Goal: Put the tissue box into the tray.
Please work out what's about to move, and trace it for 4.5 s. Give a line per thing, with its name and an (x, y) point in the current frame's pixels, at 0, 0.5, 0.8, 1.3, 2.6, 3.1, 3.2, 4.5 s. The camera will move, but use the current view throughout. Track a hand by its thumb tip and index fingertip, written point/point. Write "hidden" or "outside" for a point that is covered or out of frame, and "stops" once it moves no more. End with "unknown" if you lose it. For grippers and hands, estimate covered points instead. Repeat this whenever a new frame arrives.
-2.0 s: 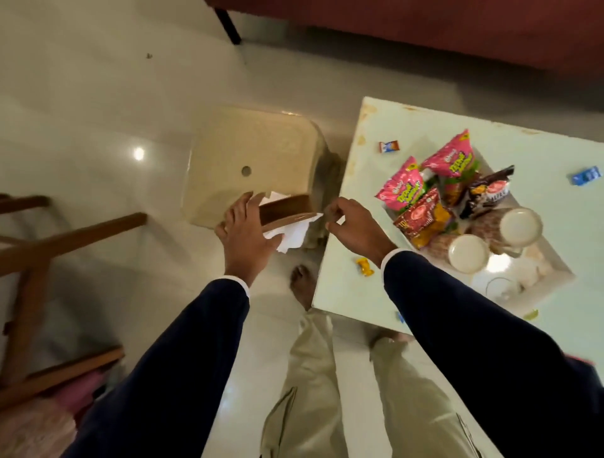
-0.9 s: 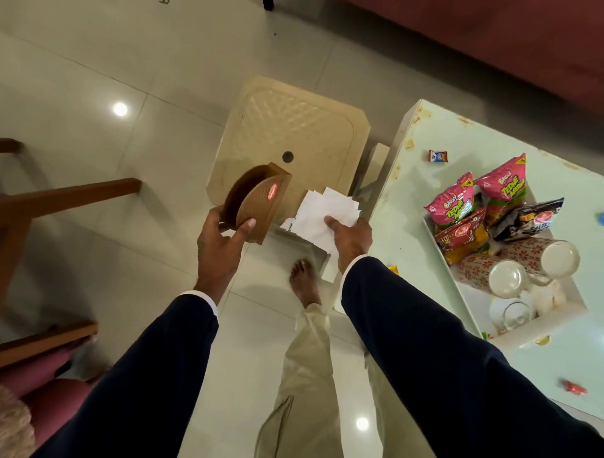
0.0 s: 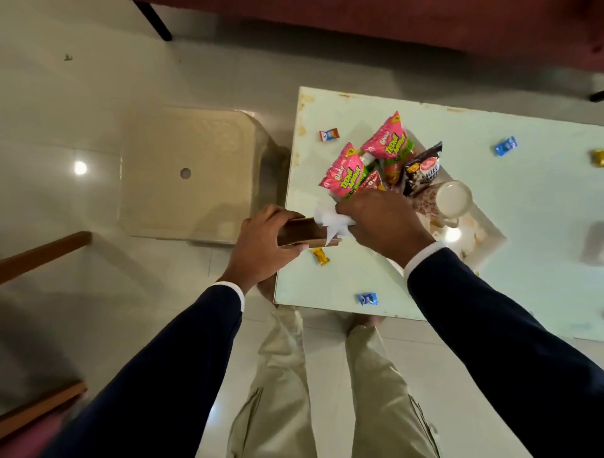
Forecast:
brown wooden tissue holder: (304, 233) (362, 237) (394, 238) (431, 255) (457, 257) (457, 258) (457, 258) (477, 241)
white tissues: (333, 223) (379, 230) (415, 237) (444, 262) (466, 260) (459, 263) (459, 263) (488, 252)
white tray with snacks and mugs: (420, 203) (420, 203) (420, 203) (420, 203) (420, 203) (420, 203) (420, 203) (432, 217)
left hand: (306, 247)/(298, 220) (369, 250)/(363, 223) (395, 255)/(401, 221) (422, 265)/(430, 241) (458, 267)/(456, 259) (394, 222)/(392, 208) (380, 205)/(377, 188) (368, 169)/(362, 181)
right hand: (349, 220)/(344, 217) (386, 236)/(383, 212) (422, 244)/(418, 215) (465, 268)/(463, 251) (489, 268)/(480, 238) (492, 284)/(505, 268) (486, 281)/(501, 269) (505, 247)/(503, 244)

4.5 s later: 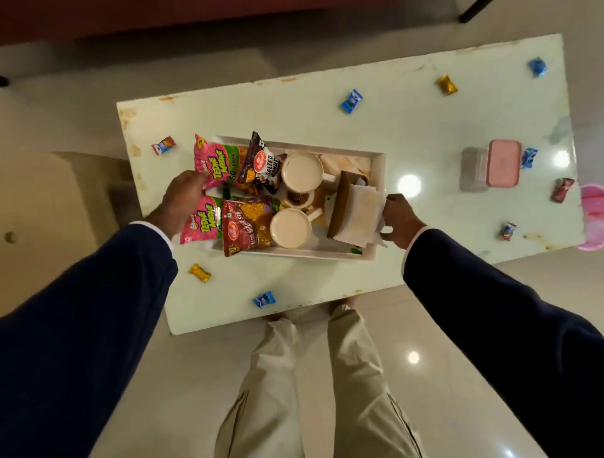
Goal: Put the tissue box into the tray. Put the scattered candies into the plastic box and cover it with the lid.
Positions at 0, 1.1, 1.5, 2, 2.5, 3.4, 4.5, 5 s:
brown wooden tissue holder: (349, 208) (369, 190) stops
white tissues: (361, 215) (382, 193) (382, 198) stops
white tray with snacks and mugs: (293, 199) (314, 198) stops
clear plastic box: (493, 165) (493, 165) (493, 165) (493, 165) (490, 168) (492, 182) (472, 172) (472, 172)
pink lid: (504, 163) (504, 163) (504, 163) (504, 163) (502, 162) (518, 178) (514, 184) (509, 185)
left hand: (206, 172)/(210, 184) (235, 193)/(241, 196) (232, 196)/(214, 196) (356, 211)/(367, 188) (462, 203)/(478, 191) (535, 158)/(514, 149) (474, 179)/(471, 167) (476, 191)/(475, 182)
right hand: (374, 206)/(375, 202) (395, 181)/(385, 181) (399, 184)/(402, 178) (459, 226)/(458, 215) (501, 176)/(531, 159) (546, 188)/(528, 172) (511, 186)/(506, 168) (516, 185)/(517, 169)

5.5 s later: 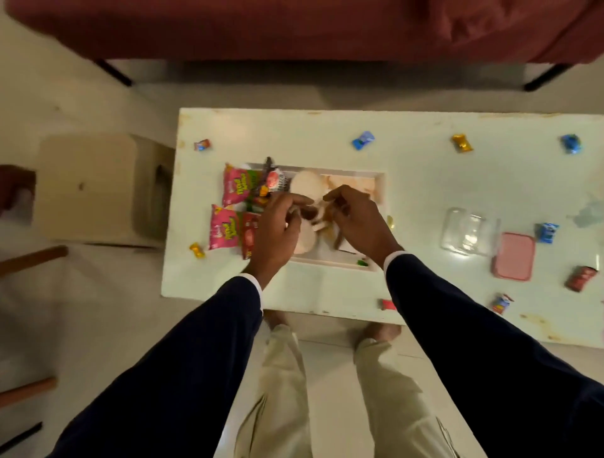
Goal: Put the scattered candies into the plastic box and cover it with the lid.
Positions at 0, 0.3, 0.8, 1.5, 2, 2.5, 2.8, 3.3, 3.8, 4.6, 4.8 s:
gold wrapped candy: (197, 250) (197, 250) (203, 249) (188, 233) (322, 192) (476, 232) (473, 221) stops
orange and blue wrapped candy: (202, 145) (202, 145) (202, 145) (198, 169) (401, 219) (493, 234) (482, 227) stops
blue wrapped candy: (240, 290) (240, 290) (240, 290) (240, 290) (240, 290) (240, 290) (240, 290) (240, 290) (251, 291) (410, 272) (459, 246)
red wrapped candy: (388, 305) (388, 305) (388, 305) (388, 305) (388, 305) (388, 305) (388, 305) (388, 305) (388, 305) (436, 280) (493, 253)
left hand: (294, 215)/(309, 204) (179, 254)/(178, 241) (198, 249)/(195, 243) (186, 231)/(186, 225) (326, 189)/(327, 180) (490, 238)/(491, 223) (448, 247)/(460, 229) (279, 308)/(275, 287) (251, 294)/(247, 290) (424, 279)/(423, 271) (478, 253)/(471, 242)
right hand: (335, 209)/(328, 203) (231, 225)/(225, 222) (187, 190)/(179, 193) (189, 171)/(191, 172) (393, 219)/(393, 216) (506, 241)/(509, 230) (507, 258)/(501, 248) (343, 301)/(335, 295) (350, 317)/(342, 311) (441, 281)/(439, 277) (501, 251)/(502, 246)

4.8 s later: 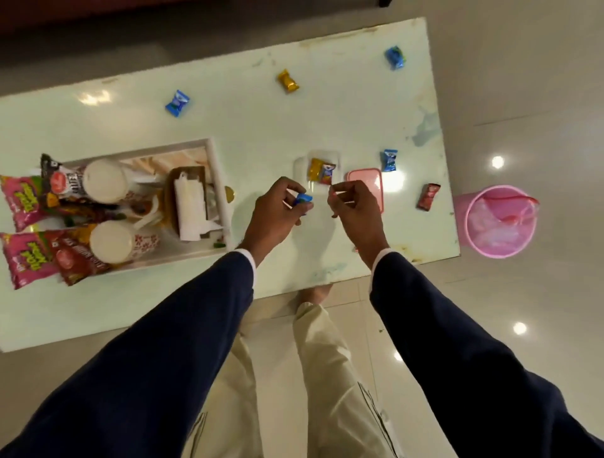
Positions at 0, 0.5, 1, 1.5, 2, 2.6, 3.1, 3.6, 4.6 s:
blue wrapped candy: (303, 199) (312, 187) stops
red wrapped candy: (338, 196) (334, 183) stops
blue wrapped candy: (177, 103) (177, 103) (177, 103) (206, 101) (308, 176) (324, 190) stops
gold wrapped candy: (288, 81) (288, 81) (288, 81) (286, 96) (343, 180) (315, 168) stops
orange and blue wrapped candy: (363, 242) (363, 242) (363, 242) (363, 242) (363, 242) (363, 242) (368, 239) (416, 246) (342, 180)
left hand: (312, 203)/(303, 194) (284, 173)/(287, 163) (184, 119)/(167, 91) (205, 104)/(200, 94) (315, 183)/(305, 178) (331, 212)/(333, 214) (354, 224)/(361, 218) (384, 164)/(404, 156) (307, 186)/(306, 182)
right hand: (333, 195)/(336, 189) (348, 168)/(344, 166) (277, 94)/(277, 60) (287, 104)/(282, 93) (340, 182)/(344, 175) (391, 239)/(392, 235) (368, 240)/(367, 238) (423, 230)/(408, 228) (344, 189)/(345, 174)

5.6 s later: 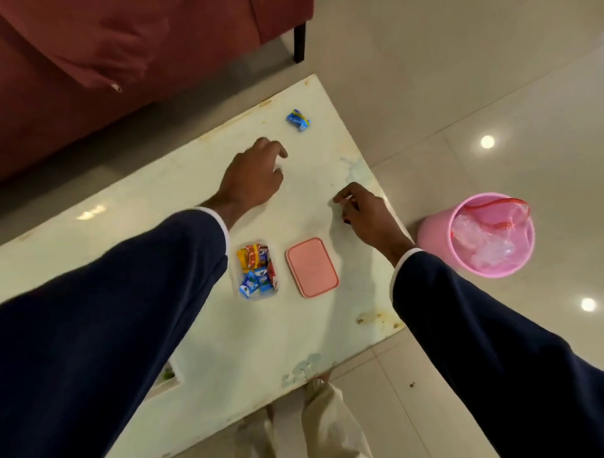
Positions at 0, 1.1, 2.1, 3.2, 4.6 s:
clear plastic box: (256, 270) (256, 270) (256, 270) (248, 270) (229, 288)
pink lid: (312, 267) (312, 267) (309, 265) (260, 281) (233, 281)
dark red wrapped candy: (347, 202) (346, 217) (257, 274) hidden hidden
blue and green wrapped candy: (298, 120) (247, 283) (254, 285) hidden hidden
left hand: (279, 170)/(283, 155) (254, 286)/(244, 280) (246, 292)/(239, 269) (238, 277)/(225, 252) (222, 304)/(222, 286)
right hand: (350, 202)/(338, 205) (339, 218)/(336, 213) (294, 285)/(326, 244) (271, 313)/(265, 264) (242, 307)/(239, 253)

